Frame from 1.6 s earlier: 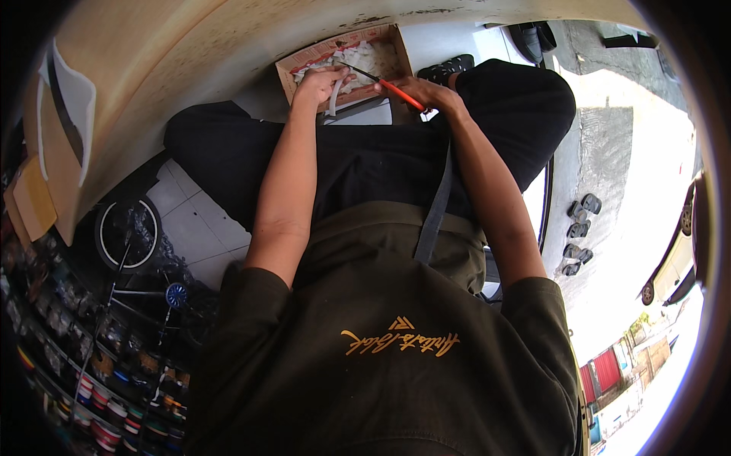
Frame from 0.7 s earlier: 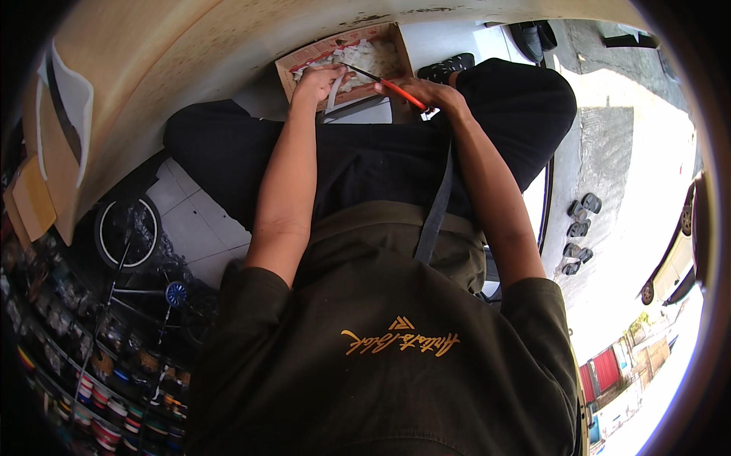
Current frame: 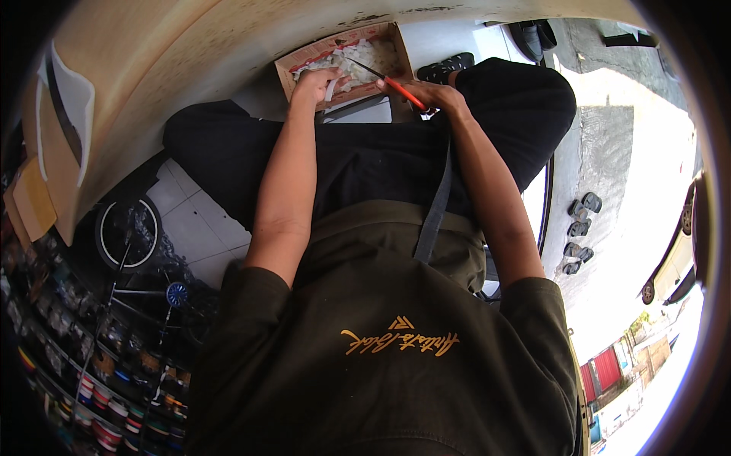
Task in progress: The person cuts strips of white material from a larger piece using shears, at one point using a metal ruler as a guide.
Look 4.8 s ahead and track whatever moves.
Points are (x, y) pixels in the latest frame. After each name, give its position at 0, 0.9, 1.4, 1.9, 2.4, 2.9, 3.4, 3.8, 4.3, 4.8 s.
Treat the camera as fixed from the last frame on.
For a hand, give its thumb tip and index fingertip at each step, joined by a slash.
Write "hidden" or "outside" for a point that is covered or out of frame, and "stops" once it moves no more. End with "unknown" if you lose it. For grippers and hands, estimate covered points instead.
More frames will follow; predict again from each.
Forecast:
white foam strip: (331, 88) (331, 83) (332, 83) (336, 80) (333, 79) (335, 80) (335, 77) (341, 71) stops
right hand: (375, 84)/(405, 105) (376, 85)/(404, 105) (374, 87)/(393, 99) (377, 87)/(395, 99) (374, 85)/(392, 96) (379, 88)/(392, 97) (384, 91)/(384, 92) (380, 89)/(397, 99) (380, 88)/(391, 95) (377, 86)/(397, 101)

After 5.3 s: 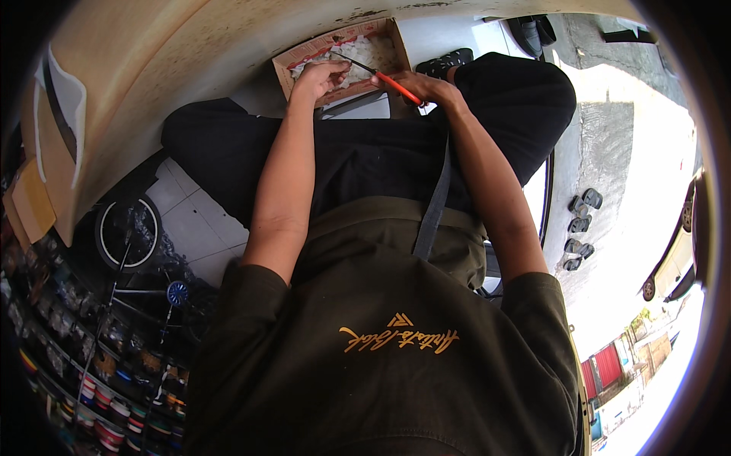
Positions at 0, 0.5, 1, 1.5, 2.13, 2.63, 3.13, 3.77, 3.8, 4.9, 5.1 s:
orange-handled shears: (382, 75) (382, 75) (382, 77) (389, 76) (392, 73) (398, 76) (400, 76) (400, 77) (398, 79) (386, 90) (383, 93)
white foam strip: (37, 128) (37, 128) (37, 128) (37, 128) (37, 128) (37, 128) (37, 128) (32, 118) (36, 110) (238, 200) (292, 211)
left hand: (344, 63)/(347, 64) (339, 63)/(340, 63) (342, 66)/(339, 64) (336, 80)/(334, 80) (254, 122)/(248, 125) (234, 97)/(218, 106) (329, 82)/(326, 81) unknown
right hand: (374, 86)/(388, 91) (372, 83)/(389, 90) (378, 90)/(380, 88) (377, 79)/(399, 91) (380, 81)/(409, 94) (387, 83)/(416, 98) (389, 83)/(420, 96) (392, 82)/(424, 91) (390, 82)/(423, 91) (384, 115)/(395, 108) (382, 118)/(395, 107)

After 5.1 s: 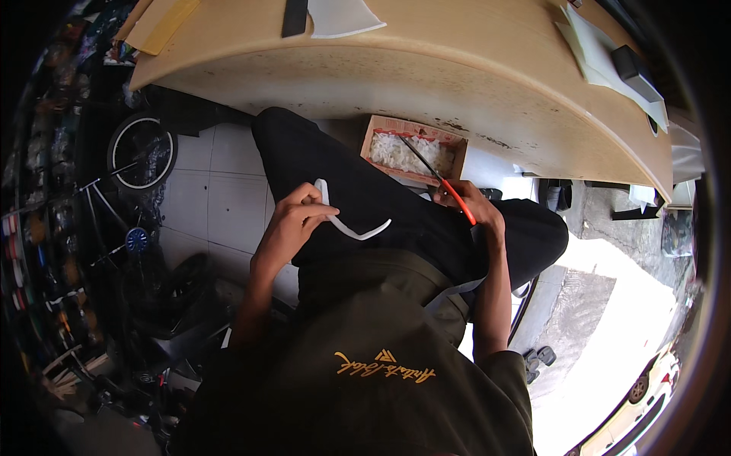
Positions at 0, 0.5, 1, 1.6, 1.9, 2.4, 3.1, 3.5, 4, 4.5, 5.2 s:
white foam strip: (337, 222) (327, 234) (314, 244) (330, 201) (358, 193) (378, 176) (383, 175) (380, 173) (379, 175) (385, 182) (395, 181)
left hand: (330, 223)/(336, 214) (332, 228)/(323, 219) (321, 241)/(324, 212) (344, 192)/(338, 192) (395, 159)/(390, 160) (411, 149)/(409, 154) (420, 155)/(417, 158) (414, 156)/(412, 161) (413, 153)/(413, 157) (416, 155)/(416, 159) (411, 158)/(412, 161)
right hand: (437, 198)/(444, 199) (436, 199)/(446, 195) (440, 196)/(445, 194) (438, 190)/(446, 189) (440, 188)/(448, 191) (443, 185)/(447, 196) (436, 181)/(435, 189) stops

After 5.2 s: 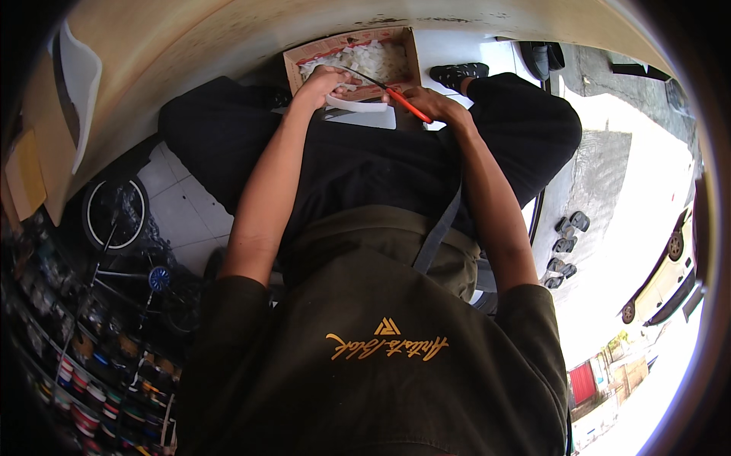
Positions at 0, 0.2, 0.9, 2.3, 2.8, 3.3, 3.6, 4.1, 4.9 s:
white foam strip: (346, 105) (353, 91) (356, 87) (348, 63) (348, 78) (343, 92) (335, 92) stops

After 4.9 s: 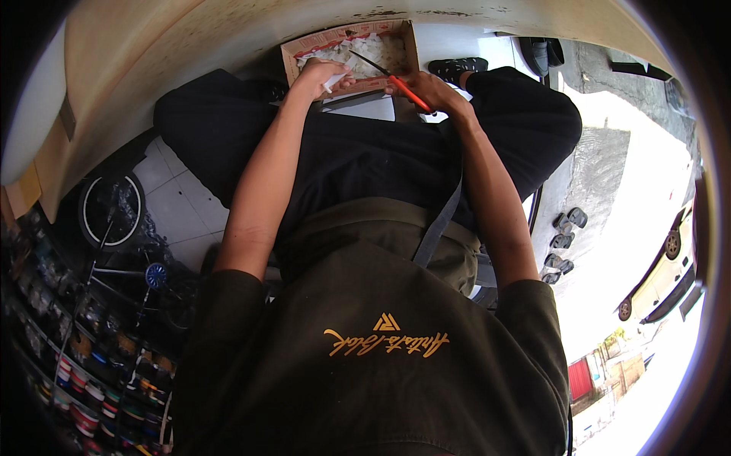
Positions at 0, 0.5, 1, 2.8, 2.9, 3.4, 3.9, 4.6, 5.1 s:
left hand: (347, 69)/(348, 72) (340, 61)/(340, 60) (349, 65)/(350, 68) (342, 63)/(344, 62) (340, 61)/(342, 59) (345, 66)/(345, 65) (339, 60)/(338, 58) (343, 59)/(343, 59) (342, 65)/(344, 62)

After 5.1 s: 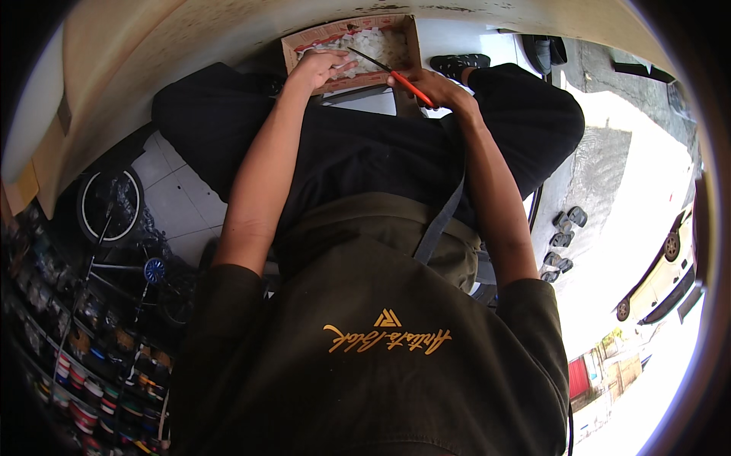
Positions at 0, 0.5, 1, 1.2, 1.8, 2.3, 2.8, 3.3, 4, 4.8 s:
orange-handled shears: (394, 74) (392, 74) (396, 73) (392, 75) (394, 74) (390, 74) (396, 72) (385, 71) (437, 135) (98, 5)
white foam strip: (339, 64) (343, 58) (341, 55) (340, 51) (341, 49) (339, 48) hidden hidden hidden hidden
left hand: (344, 58)/(346, 55) (345, 50)/(345, 49) (345, 53)/(343, 52) (345, 52)/(343, 47) (341, 50)/(340, 47) (345, 53)/(342, 49) (361, 60)/(360, 69) (379, 57)/(381, 63) (290, 115)/(275, 100) (90, 116)/(67, 101)
right hand: (386, 84)/(396, 90) (388, 87)/(393, 88) (387, 81)/(402, 91) (383, 85)/(394, 88) (384, 82)/(400, 92) (385, 89)/(400, 91) (392, 87)/(414, 85) (382, 86)/(406, 91) (412, 169)/(421, 161) (95, 43)/(158, 47)

